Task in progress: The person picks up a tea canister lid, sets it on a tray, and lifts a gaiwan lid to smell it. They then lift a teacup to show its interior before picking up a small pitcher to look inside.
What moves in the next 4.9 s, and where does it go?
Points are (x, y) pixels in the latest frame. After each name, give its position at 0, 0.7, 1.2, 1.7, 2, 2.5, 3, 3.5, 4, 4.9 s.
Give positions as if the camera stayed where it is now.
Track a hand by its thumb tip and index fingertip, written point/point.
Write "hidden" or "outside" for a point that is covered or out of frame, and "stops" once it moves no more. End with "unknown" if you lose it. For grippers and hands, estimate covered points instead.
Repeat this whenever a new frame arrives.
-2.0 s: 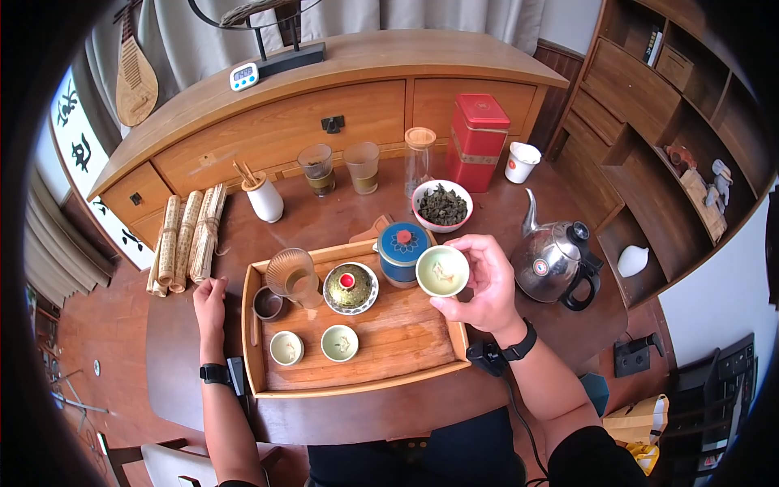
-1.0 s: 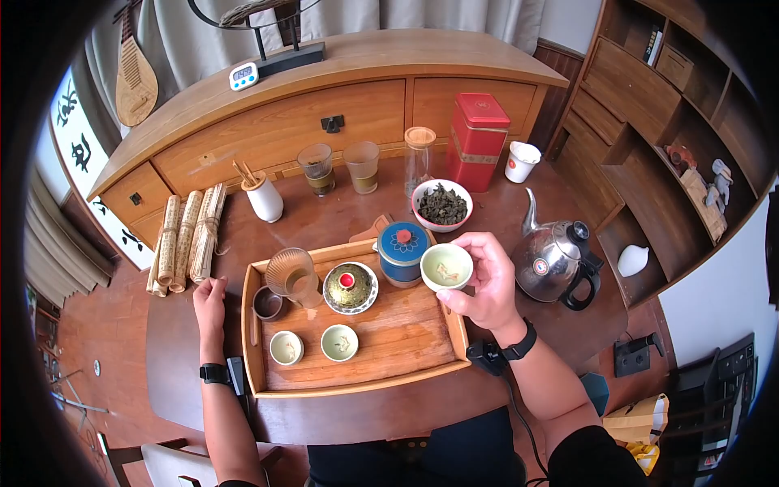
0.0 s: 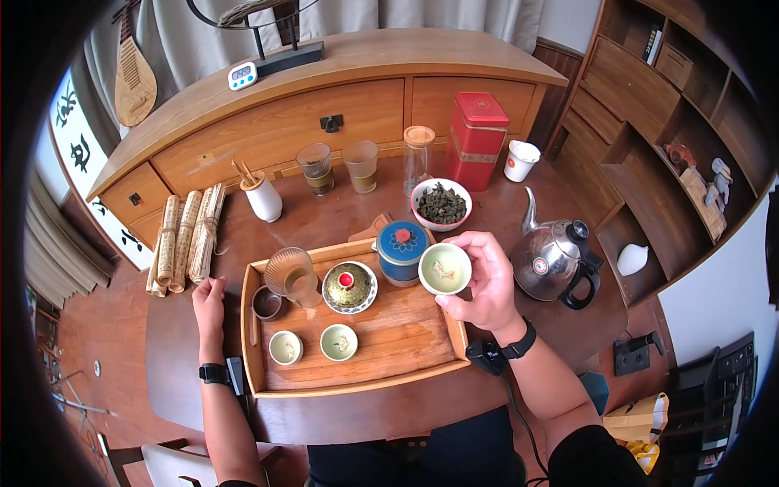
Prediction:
pale green teacup: (444, 269) (441, 268) (438, 270) (422, 298) (417, 312) (415, 329) stops
pale green teacup: (338, 342) (338, 342) (338, 342) (338, 342) (338, 342) (338, 342) (338, 342) (338, 342) (338, 342) (326, 315)
right hand: (437, 299)/(453, 243) (428, 297)/(450, 243) (428, 298)/(442, 245) (422, 322)/(421, 275) (420, 332)/(418, 292) (425, 344)/(415, 309) (425, 350)/(407, 314) (389, 364)/(380, 313) (329, 374)/(347, 330) (318, 342)/(333, 293)

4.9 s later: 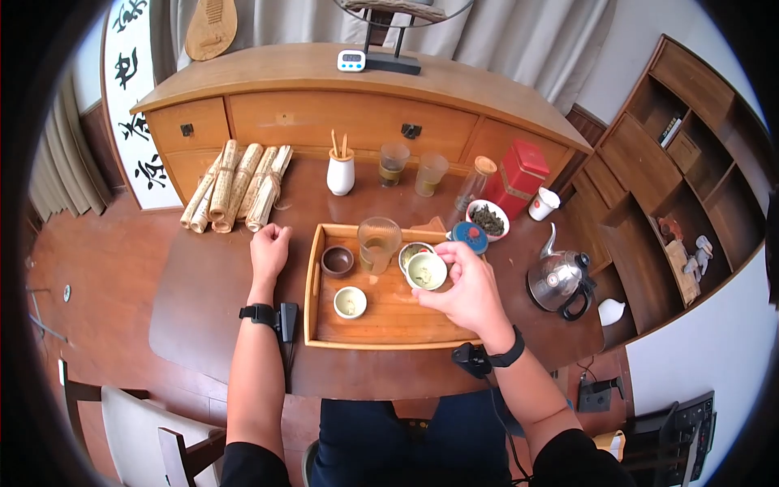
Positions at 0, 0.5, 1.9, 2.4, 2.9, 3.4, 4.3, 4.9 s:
pale green teacup: (426, 272) (454, 215) (498, 203) (504, 199) (514, 199) stops
right hand: (416, 291)/(436, 256) (452, 237)/(464, 200) (498, 227)/(501, 185) (503, 222)/(507, 185) (511, 224)/(517, 179) (513, 221)/(521, 174) (512, 220)/(520, 173) (514, 221)/(513, 178)

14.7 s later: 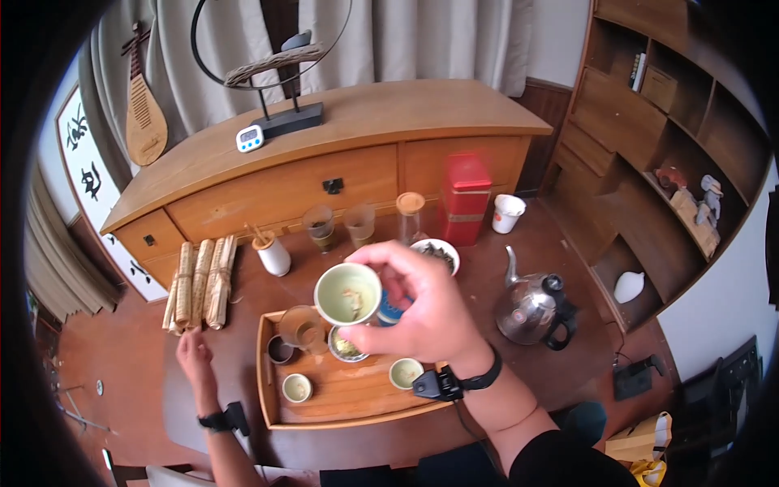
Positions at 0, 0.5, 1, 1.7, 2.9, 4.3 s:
pale green teacup: (348, 295) (356, 291) (363, 287) (371, 279) (399, 263) (400, 266)

